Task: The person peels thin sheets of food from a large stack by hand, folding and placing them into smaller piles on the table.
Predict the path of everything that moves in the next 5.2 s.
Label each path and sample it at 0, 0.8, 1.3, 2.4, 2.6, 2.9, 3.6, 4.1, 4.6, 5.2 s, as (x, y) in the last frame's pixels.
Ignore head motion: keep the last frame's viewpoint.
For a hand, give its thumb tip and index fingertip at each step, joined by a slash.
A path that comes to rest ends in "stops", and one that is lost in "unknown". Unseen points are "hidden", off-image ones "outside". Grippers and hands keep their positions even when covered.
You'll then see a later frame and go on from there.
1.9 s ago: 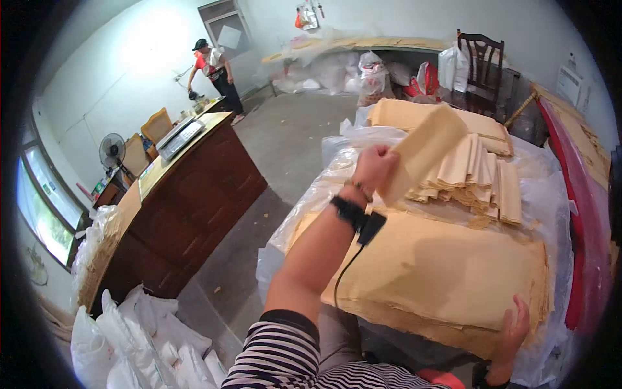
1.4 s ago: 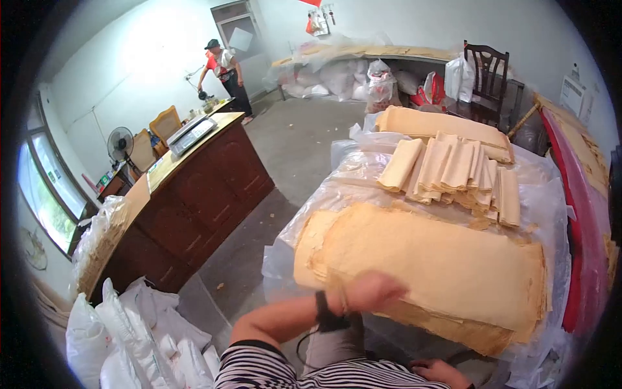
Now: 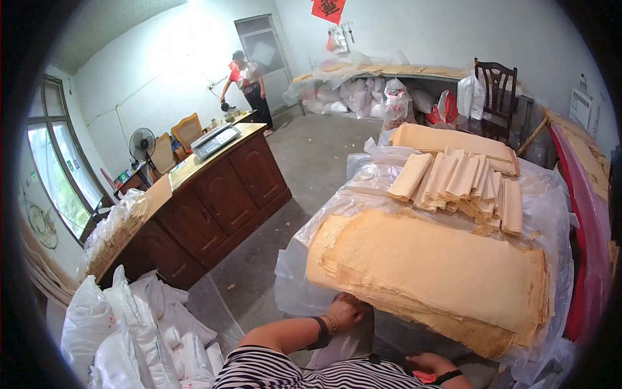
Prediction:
bright pink towel: (424, 376) (424, 376) (424, 376) (424, 376) (424, 376) outside outside outside outside outside
right hand: (406, 359)/(403, 360) (405, 360)/(403, 361) (399, 363)/(390, 363) outside outside outside outside outside outside outside

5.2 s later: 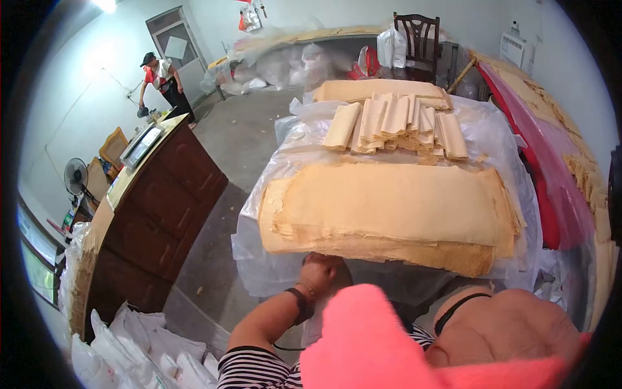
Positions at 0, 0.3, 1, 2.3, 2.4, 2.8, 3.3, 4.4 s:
bright pink towel: (379, 350) (442, 360) (355, 339) (374, 347) (376, 359) (463, 337) (379, 311) (548, 240)
right hand: outside outside outside (552, 350)/(529, 380) (551, 362)/(527, 385) (419, 340)/(408, 352) (406, 303)/(385, 306) (546, 78)/(518, 66)

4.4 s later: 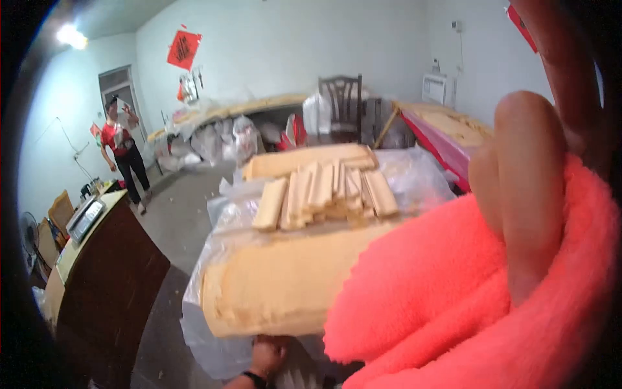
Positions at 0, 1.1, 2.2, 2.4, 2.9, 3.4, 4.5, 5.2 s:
bright pink towel: (476, 297) (360, 373) (364, 372) stops
right hand: (447, 140)/(418, 132) (342, 365)/(337, 365) (348, 365)/(347, 367) (349, 366)/(347, 368) (351, 367)/(356, 371) (348, 365)/(349, 367) (348, 367)/(350, 370) (350, 364)/(356, 370)

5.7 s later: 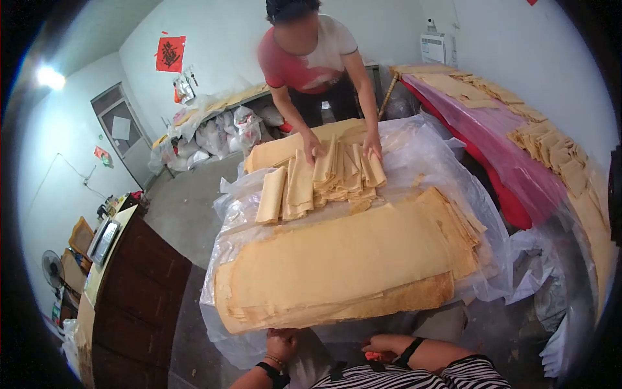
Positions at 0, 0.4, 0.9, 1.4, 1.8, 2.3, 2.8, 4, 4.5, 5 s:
bright pink towel: (375, 357) (376, 356) (377, 355) (376, 356) (376, 356) (353, 359) (354, 348) (437, 350) (419, 350) (419, 350)
left hand: (295, 337)/(299, 331) (296, 337)/(300, 330) (296, 338)/(300, 331) (296, 337)/(299, 331) (297, 337)/(301, 330) (328, 361)/(330, 341) (350, 351)/(355, 345) (251, 326)/(250, 317) (248, 317)/(242, 304) (244, 316)/(239, 298)
right hand: (360, 352)/(364, 355) (360, 352)/(367, 353) (363, 352)/(367, 354) (363, 352)/(367, 355) (364, 351)/(369, 354) (340, 347)/(337, 346) (364, 361)/(363, 340) (438, 351)/(439, 336) (312, 328)/(303, 313) (256, 294)/(251, 283)

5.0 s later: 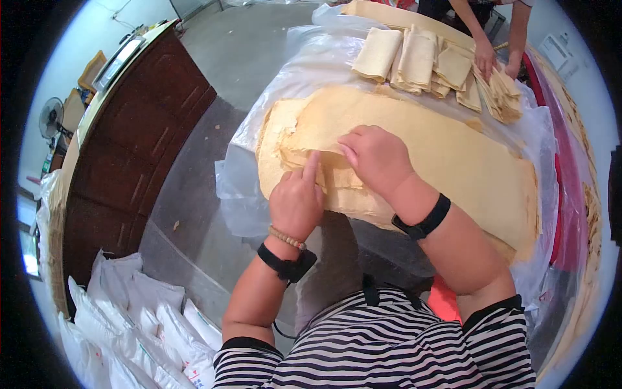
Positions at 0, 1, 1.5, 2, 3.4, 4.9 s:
large thin tofu skin sheet: (413, 156) (444, 159) (451, 147) (427, 150) (450, 151) (441, 160)
left hand: (312, 185)/(317, 156) (357, 151)/(357, 139) (390, 131)/(393, 111) (355, 159)/(363, 153) (468, 170)/(453, 134) (456, 148)/(454, 145)
right hand: (348, 160)/(347, 141) (381, 103)/(380, 103) (429, 99)/(421, 99) (446, 115)/(442, 117) (548, 189)/(534, 184) (508, 224)/(521, 200)

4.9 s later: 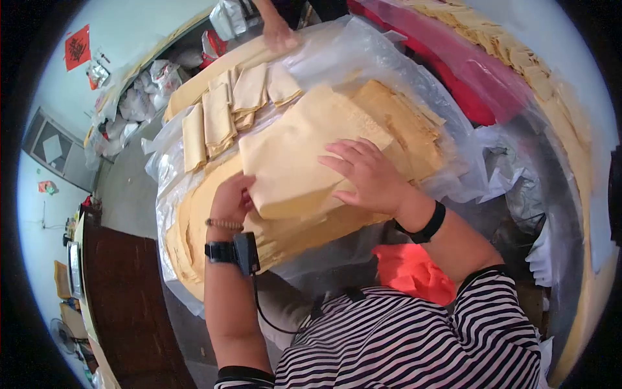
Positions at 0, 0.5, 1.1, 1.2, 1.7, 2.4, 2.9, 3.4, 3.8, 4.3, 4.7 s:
large thin tofu skin sheet: (311, 156) (313, 150) (316, 145) (320, 131) (448, 53) (272, 192) (251, 201) (238, 219) (226, 211) (219, 207) (212, 206)
left hand: (252, 176)/(257, 169) (259, 171)/(266, 167) (245, 167)/(254, 160) (250, 171)/(252, 161) (258, 175)/(257, 162) (221, 208)/(217, 184) (287, 260)/(290, 229) (256, 277)/(254, 259) (213, 233)/(213, 239) (210, 236)/(204, 237) (235, 249)/(219, 224)
right hand: (346, 183)/(326, 157) (332, 183)/(325, 171) (294, 178)/(307, 170) (334, 129)/(341, 142) (480, 13)/(474, 10) (286, 266)/(283, 249) (319, 242)/(315, 254) (287, 286)/(287, 283) (256, 239)/(234, 221) (258, 224)/(236, 203) (259, 216)/(238, 202)

